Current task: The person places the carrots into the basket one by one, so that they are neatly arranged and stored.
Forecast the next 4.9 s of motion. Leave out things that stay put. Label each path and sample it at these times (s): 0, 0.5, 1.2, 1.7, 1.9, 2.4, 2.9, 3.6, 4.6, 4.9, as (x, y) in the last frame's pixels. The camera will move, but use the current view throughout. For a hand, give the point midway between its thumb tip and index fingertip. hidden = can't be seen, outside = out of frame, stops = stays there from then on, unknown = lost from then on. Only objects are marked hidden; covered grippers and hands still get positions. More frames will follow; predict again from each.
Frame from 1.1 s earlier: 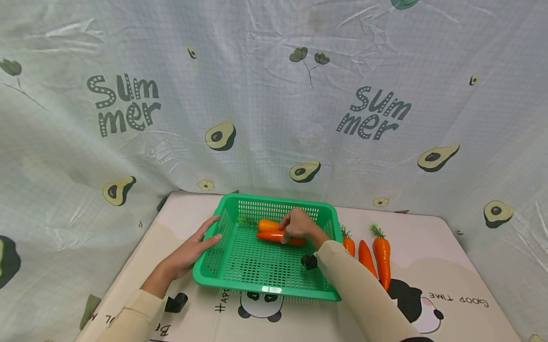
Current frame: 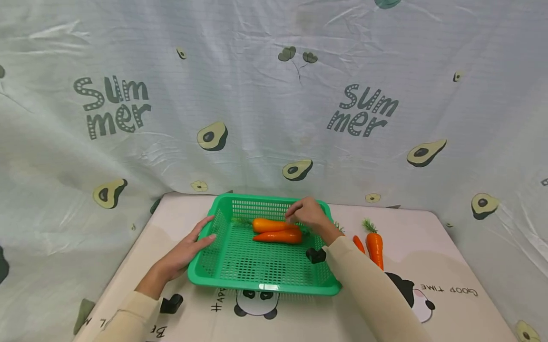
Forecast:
orange toy carrot: (376, 253) (376, 253) (376, 253) (376, 253) (376, 253) (383, 258) (385, 255) (382, 245) (359, 232) (354, 228)
right hand: (282, 219) (311, 212) (354, 225) (378, 241) (379, 245) (372, 248) (374, 244) (369, 233) (343, 222) (338, 220)

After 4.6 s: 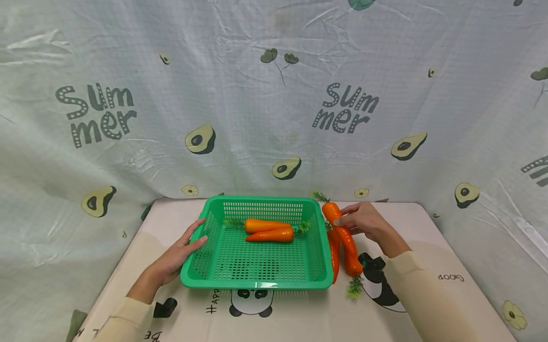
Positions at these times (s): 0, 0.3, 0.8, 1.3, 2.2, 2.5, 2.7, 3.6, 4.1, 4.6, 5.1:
orange toy carrot: (341, 225) (336, 223) (323, 221) (306, 222) (286, 231) (280, 233) (278, 235) (272, 242) (263, 245) stops
right hand: (332, 218) (327, 216) (314, 214) (297, 216) (275, 227) (269, 230) (267, 232) (262, 242) (265, 239) (293, 217) (333, 221)

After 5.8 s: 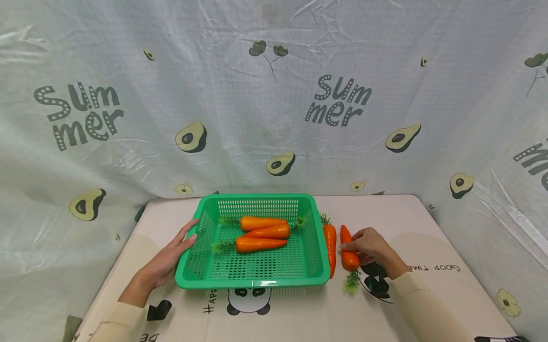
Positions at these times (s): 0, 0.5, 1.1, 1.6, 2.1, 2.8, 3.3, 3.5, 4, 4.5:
orange toy carrot: (348, 249) (348, 249) (344, 237) (340, 228) (328, 221) (303, 224) (282, 232) (279, 234) (272, 241) (270, 248)
right hand: (343, 245) (342, 244) (340, 231) (337, 223) (322, 217) (297, 221) (278, 233) (274, 236) (267, 242) (267, 249)

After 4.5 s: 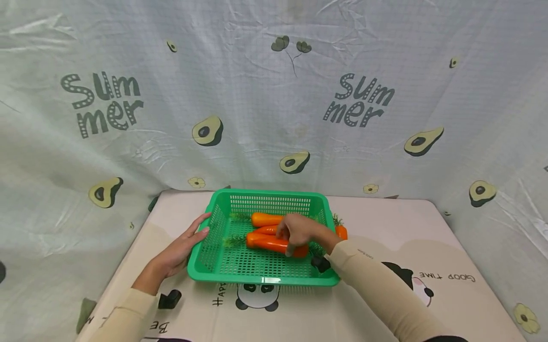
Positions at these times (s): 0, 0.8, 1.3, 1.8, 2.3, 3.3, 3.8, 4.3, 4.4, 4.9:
orange toy carrot: (342, 234) (342, 234) (342, 234) (342, 234) (342, 234) (359, 248) (364, 239) (361, 235) (359, 233) (343, 229)
right hand: (277, 247) (277, 254) (279, 248) (312, 213) (340, 232) (340, 232) (342, 222) (340, 216) (339, 215) (327, 212)

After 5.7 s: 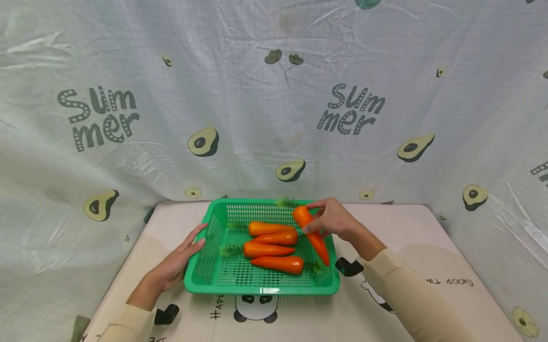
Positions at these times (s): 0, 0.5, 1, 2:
orange toy carrot: (312, 233) (298, 240) (288, 247) (279, 266)
right hand: (299, 220) (282, 230) (272, 240) (261, 262)

